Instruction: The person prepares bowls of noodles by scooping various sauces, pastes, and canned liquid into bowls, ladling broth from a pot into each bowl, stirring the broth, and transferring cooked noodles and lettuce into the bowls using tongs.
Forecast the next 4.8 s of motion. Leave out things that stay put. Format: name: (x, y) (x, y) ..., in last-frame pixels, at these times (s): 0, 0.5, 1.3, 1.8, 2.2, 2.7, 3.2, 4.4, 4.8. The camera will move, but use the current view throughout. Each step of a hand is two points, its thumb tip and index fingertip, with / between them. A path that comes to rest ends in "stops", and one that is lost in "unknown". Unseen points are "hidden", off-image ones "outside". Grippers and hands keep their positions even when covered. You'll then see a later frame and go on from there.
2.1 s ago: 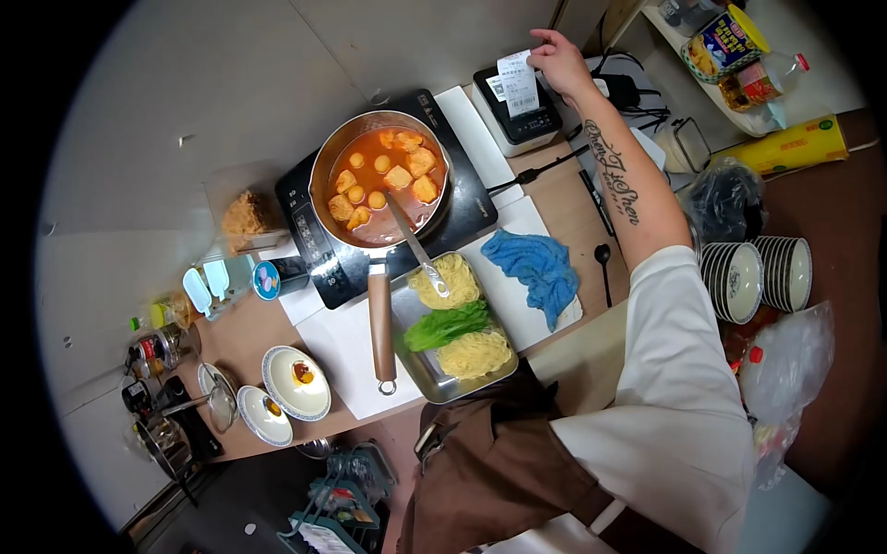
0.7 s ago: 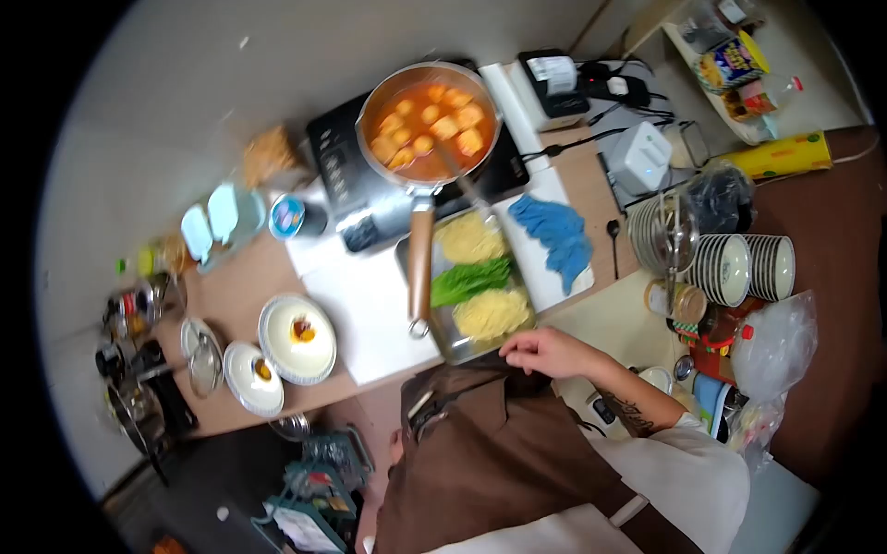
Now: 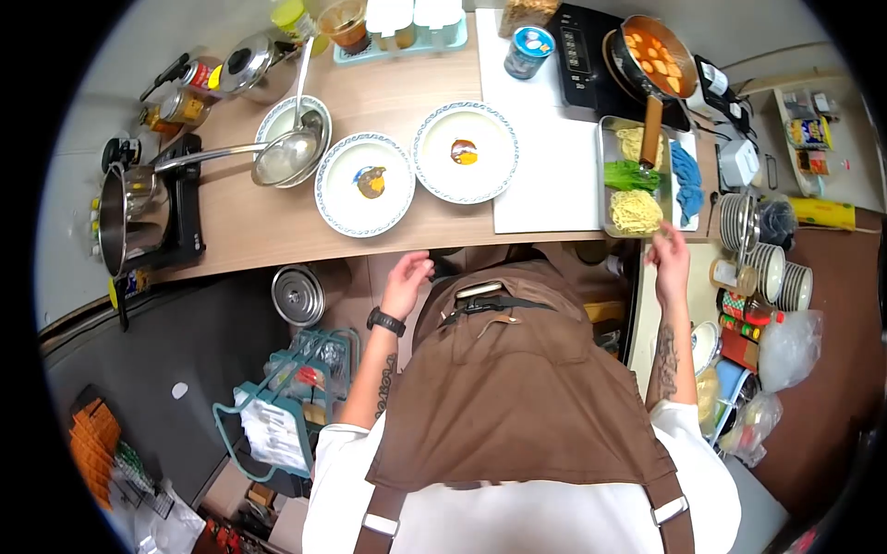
white bowl with blue patterned rim: (466, 152) (466, 152) (580, 94) (607, 78) stops
steel soup ladle: (686, 91) (690, 79) (705, 79) (705, 85) (704, 82) (700, 87) (700, 86) (706, 90) (712, 88)
left hand: (426, 263)/(427, 255) (460, 194)/(441, 183) (568, 130)/(541, 100) (596, 102)/(573, 77) stops
right hand: (655, 236)/(657, 222) (712, 96)/(707, 89) (724, 100)/(713, 93) (725, 106)/(716, 99) (727, 104)/(717, 97) (739, 107)/(725, 102) (746, 107)/(730, 101) (731, 109)/(721, 103) (753, 112)/(740, 105)

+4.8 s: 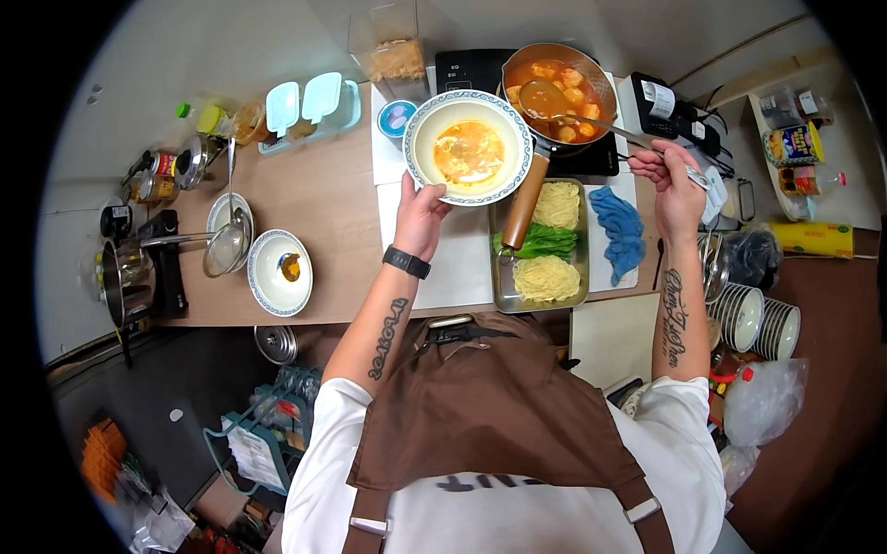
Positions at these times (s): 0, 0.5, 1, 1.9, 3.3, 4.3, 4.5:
steel soup ladle: (607, 127) (566, 151) (598, 130) (586, 134) (613, 127) stops
right hand: (672, 148)/(652, 142) (613, 189)/(599, 179) (634, 153)/(620, 145) (653, 153)/(633, 146) (666, 142)/(649, 137) (639, 162)/(627, 151) (641, 155)/(628, 146)

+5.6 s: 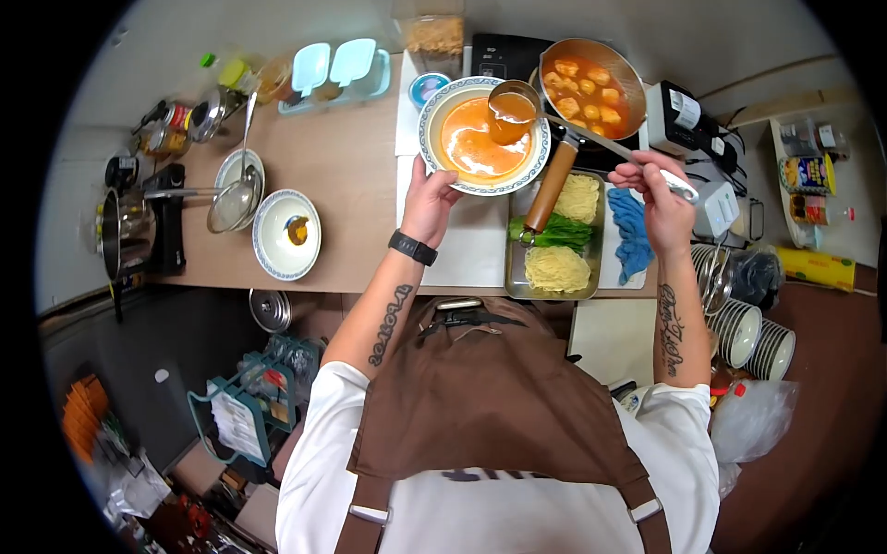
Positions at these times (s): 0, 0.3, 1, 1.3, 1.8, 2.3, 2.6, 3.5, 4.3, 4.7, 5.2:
white bowl with blue patterned rim: (484, 136) (459, 156) (456, 199) (459, 210) stops
white bowl with blue patterned rim: (287, 234) (287, 234) (287, 234) (287, 234) (287, 239) (404, 157) (481, 127) (496, 125) (501, 122) stops
steel soup ladle: (585, 134) (530, 162) (479, 218) (505, 209) (630, 134) (642, 126) (649, 130) (648, 123) (628, 141) (656, 135) (650, 134)
left hand: (452, 172)/(441, 145) (427, 196)/(414, 168) (426, 236)/(415, 211) (338, 252)/(339, 243) (299, 271)/(299, 260) (377, 209)/(377, 183) (451, 167)/(440, 138) (466, 161)/(455, 134) (469, 157)/(458, 131) stops
right hand: (650, 164)/(632, 154) (588, 223)/(574, 211) (543, 270)/(528, 251) (578, 249)/(562, 227) (681, 181)/(666, 163) (671, 150)/(658, 140) (679, 151)/(664, 143) (702, 149)/(683, 140) (663, 193)/(653, 181) (683, 152)/(668, 145) (686, 152)/(672, 145)

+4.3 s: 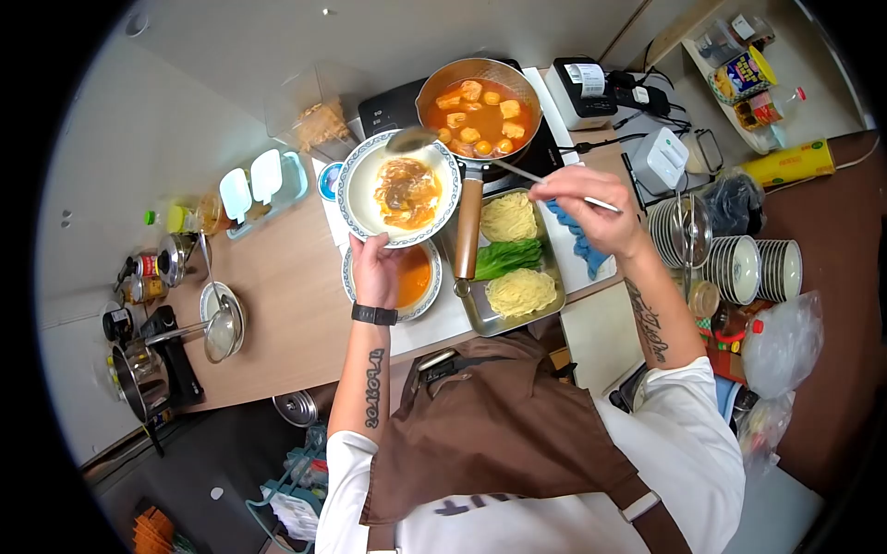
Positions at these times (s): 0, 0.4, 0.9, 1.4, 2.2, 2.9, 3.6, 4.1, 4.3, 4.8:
steel soup ladle: (499, 165) (545, 131) (543, 131) (532, 124) (515, 138) (538, 128) (495, 136) (525, 120) (535, 127) (537, 125)
right hand: (558, 197)/(541, 192) (579, 134)/(564, 133) (586, 130)/(571, 130) (602, 121)/(583, 122) (573, 170)/(557, 163) (585, 125)/(572, 125) (566, 135)/(546, 134) (578, 144)/(561, 139) (580, 128)/(565, 127) (584, 121)/(572, 122)

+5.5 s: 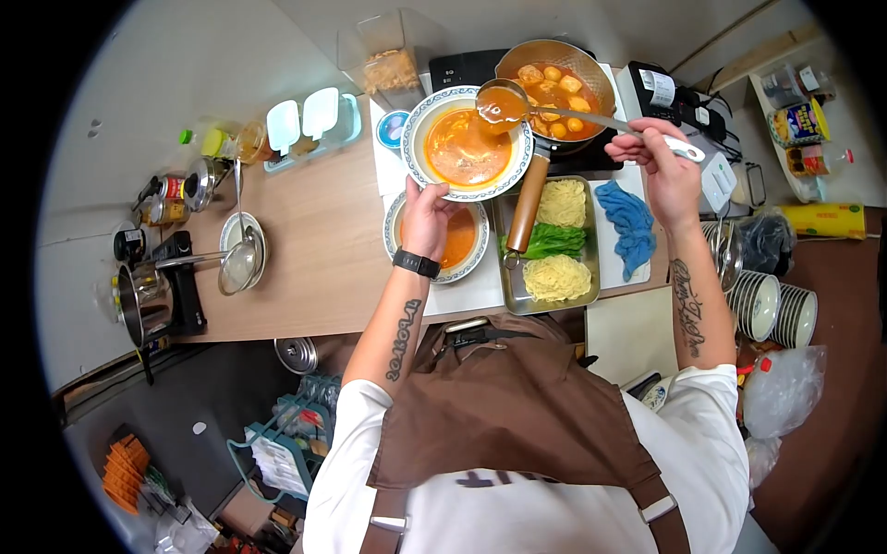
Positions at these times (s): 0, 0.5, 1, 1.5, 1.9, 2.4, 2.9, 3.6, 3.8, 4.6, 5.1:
white bowl with blue patterned rim: (467, 144) (463, 143) (466, 142) (466, 141) (458, 145) (381, 192) (328, 258) stops
steel soup ladle: (577, 115) (602, 112) (611, 115) (597, 110) (556, 126) (589, 120) stops
metal tongs: (722, 260) (722, 260) (722, 260) (722, 260) (722, 260) (722, 260) (722, 260) (723, 270) (722, 268) (453, 261) (450, 252)
left hand: (442, 184)/(433, 164) (438, 185)/(429, 164) (440, 182)/(431, 162) (439, 182)/(430, 160) (431, 188)/(421, 166) (365, 241)/(358, 221) (323, 300)/(318, 284) (310, 303)/(320, 289) (313, 339)/(320, 326) (335, 363)/(337, 357) (343, 356)/(346, 351)
right hand: (651, 128)/(630, 122) (647, 155)/(633, 144) (654, 131)/(640, 127) (670, 125)/(651, 120) (627, 172)/(612, 163) (642, 151)/(627, 141) (628, 253)/(612, 250) (709, 300)/(728, 293) (709, 299)/(722, 291) (470, 293)/(481, 287) (467, 295)/(478, 282)

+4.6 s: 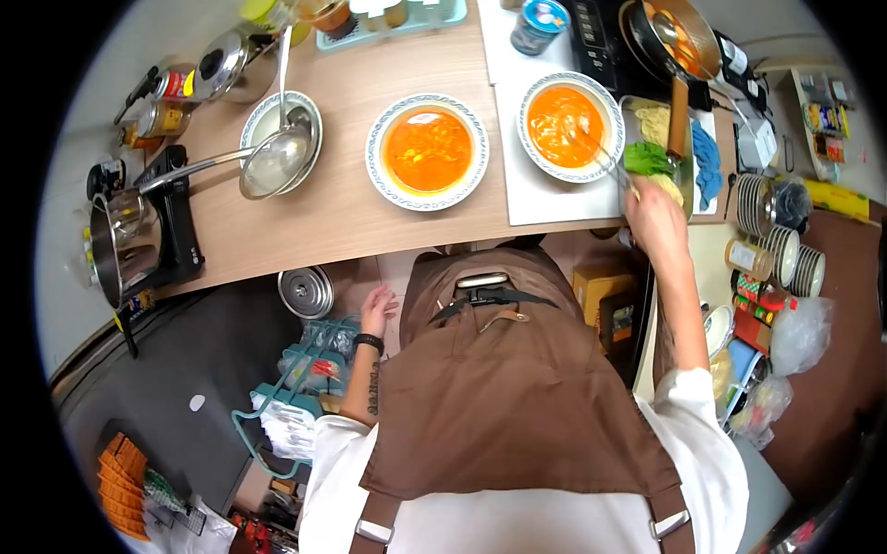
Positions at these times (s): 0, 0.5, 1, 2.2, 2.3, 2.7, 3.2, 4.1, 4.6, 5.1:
left hand: (388, 293)/(386, 286) (394, 284)/(393, 278) (402, 280)/(400, 274) (404, 279)/(403, 275) (405, 280)/(404, 275) (407, 279)/(406, 275) (404, 285)/(404, 281) (415, 288)/(421, 288) (415, 284)/(419, 285) (422, 275)/(427, 272)

